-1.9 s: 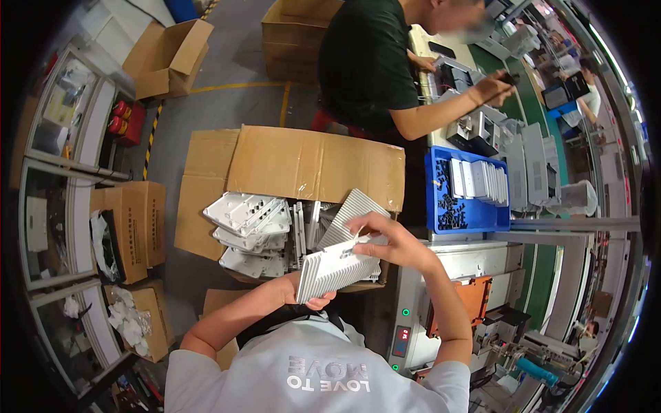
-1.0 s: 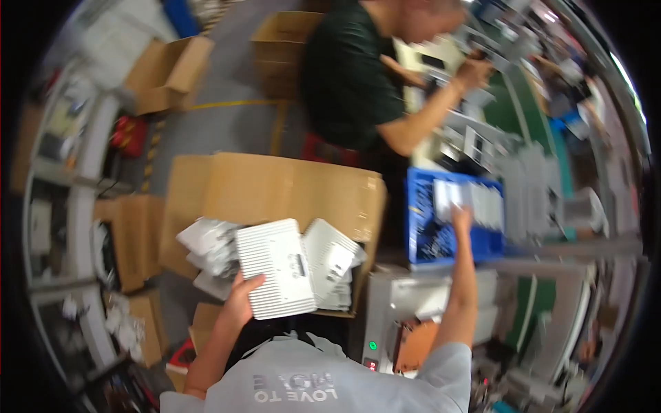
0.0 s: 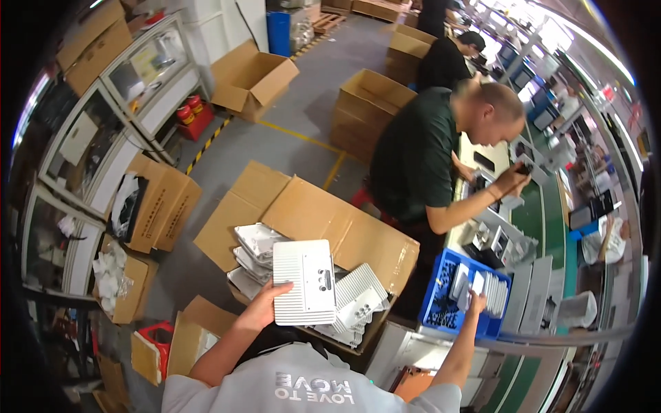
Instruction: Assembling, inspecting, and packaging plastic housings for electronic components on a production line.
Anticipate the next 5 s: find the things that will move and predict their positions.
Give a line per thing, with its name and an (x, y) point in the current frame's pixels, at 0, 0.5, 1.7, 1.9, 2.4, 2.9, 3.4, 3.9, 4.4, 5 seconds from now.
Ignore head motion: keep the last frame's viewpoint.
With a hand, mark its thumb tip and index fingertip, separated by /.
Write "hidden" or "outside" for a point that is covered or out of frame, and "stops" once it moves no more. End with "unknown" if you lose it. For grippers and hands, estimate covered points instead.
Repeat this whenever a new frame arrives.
white ribbed plastic housing: (304, 282) (309, 294) (356, 396) outside (430, 395) stops
small white cover plate: (477, 285) (331, 319) hidden hidden hidden hidden hidden hidden hidden hidden
left hand: (292, 285)/(296, 273) (306, 285)/(322, 268) (375, 348)/(376, 362) (400, 408)/(420, 392) (406, 398)/(422, 390) (400, 393)/(420, 392) (415, 403)/(432, 401) (418, 402)/(431, 400) unknown
right hand: (468, 289)/(481, 291) (363, 337)/(360, 300) outside outside (422, 400)/(410, 399) (415, 400)/(401, 401) (410, 401)/(400, 403) (434, 409)/(438, 405) (412, 368)/(417, 363) (386, 404)/(395, 402)

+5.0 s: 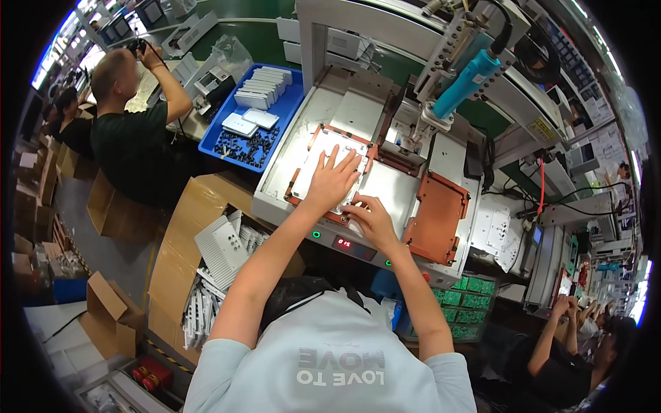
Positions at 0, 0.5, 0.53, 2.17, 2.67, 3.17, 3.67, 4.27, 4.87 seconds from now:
left hand: (358, 175)/(359, 157) (354, 172)/(358, 154) (354, 172)/(358, 154) (314, 233)/(309, 244) (312, 235)/(307, 245) unknown
right hand: (352, 217)/(347, 207) (348, 211)/(344, 208) (348, 211)/(343, 208) (353, 250)/(359, 236) unknown

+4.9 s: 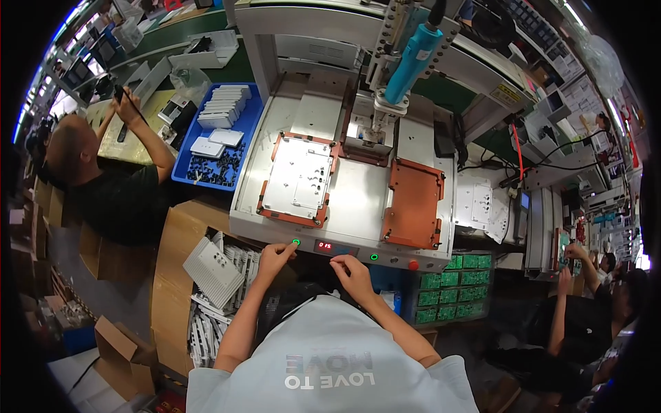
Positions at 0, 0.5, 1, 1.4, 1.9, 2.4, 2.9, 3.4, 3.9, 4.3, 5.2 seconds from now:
left hand: (295, 244)/(293, 255) (290, 244)/(288, 255) (284, 243)/(283, 254) (283, 244)/(283, 254) (286, 244)/(285, 254) (281, 242)/(280, 254) (281, 241)/(279, 252) (288, 245)/(288, 254) stops
right hand: (334, 264)/(336, 260) (346, 249)/(345, 246) (387, 134)/(387, 132) (373, 133)/(374, 128) (377, 132)/(375, 132) (399, 94)/(400, 95) (390, 91)/(393, 90) (395, 119)/(379, 117) (393, 130)/(383, 130) (352, 242)/(350, 238) (332, 261)/(338, 264)

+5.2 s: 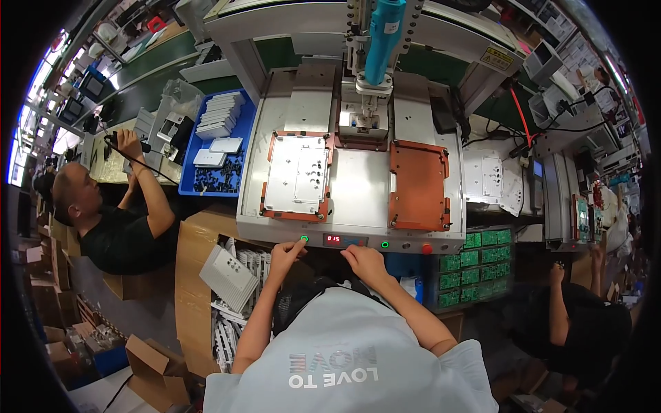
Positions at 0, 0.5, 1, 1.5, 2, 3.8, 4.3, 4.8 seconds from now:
white ribbed plastic housing: (228, 277) (228, 277) (228, 277) (228, 277) (228, 277) (221, 291) (232, 308) (234, 310)
right hand: (344, 253)/(351, 256) (344, 252)/(351, 255) (343, 252)/(350, 254) (344, 252)/(351, 254) (342, 255)/(348, 257) (260, 266)/(260, 264) (230, 176)/(232, 172) (233, 177)/(231, 171)

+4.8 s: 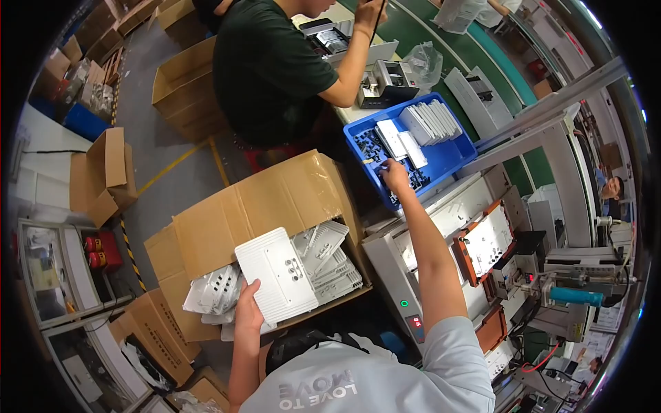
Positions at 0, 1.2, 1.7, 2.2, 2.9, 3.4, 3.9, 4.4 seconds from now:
white ribbed plastic housing: (276, 276) (304, 245) (297, 253) (347, 265) (455, 362) (496, 369) (480, 336) (477, 336)
small white cover plate: (412, 150) (412, 150) (415, 144) (383, 273) (460, 369) hidden hidden hidden
left hand: (259, 281)/(256, 267) (288, 253)/(285, 232) (283, 261)/(279, 243) (330, 268)/(330, 244) (445, 343)/(449, 329) (487, 344)/(485, 346) (461, 350)/(478, 337) (451, 346)/(475, 341)
right hand: (383, 170)/(387, 164) (358, 197)/(358, 190) (422, 157)/(428, 155) (387, 253)/(381, 240) (454, 367)/(462, 360) (482, 380)/(490, 377) (487, 339)/(485, 338) (494, 341)/(493, 338)

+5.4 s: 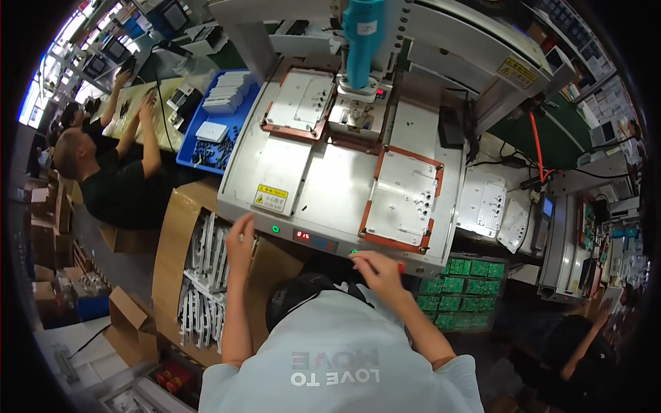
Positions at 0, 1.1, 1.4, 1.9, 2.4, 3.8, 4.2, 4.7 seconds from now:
white ribbed plastic housing: hidden (211, 246) (212, 245) (208, 245) (185, 260) (192, 255) (195, 258) (176, 241)
left hand: (252, 227)/(251, 217) (217, 264)/(211, 259) (212, 262)/(203, 254) (199, 256)/(194, 248) (167, 277)/(171, 271) (168, 252)/(176, 248) (166, 254)/(176, 246) (172, 251)/(172, 245)
right hand: (360, 259)/(357, 254) (278, 258)/(282, 261) (217, 216)/(223, 220) (234, 147)/(238, 145) (235, 151)/(234, 151) (190, 232)/(177, 232) (187, 233)/(190, 229) (184, 174)/(190, 172)

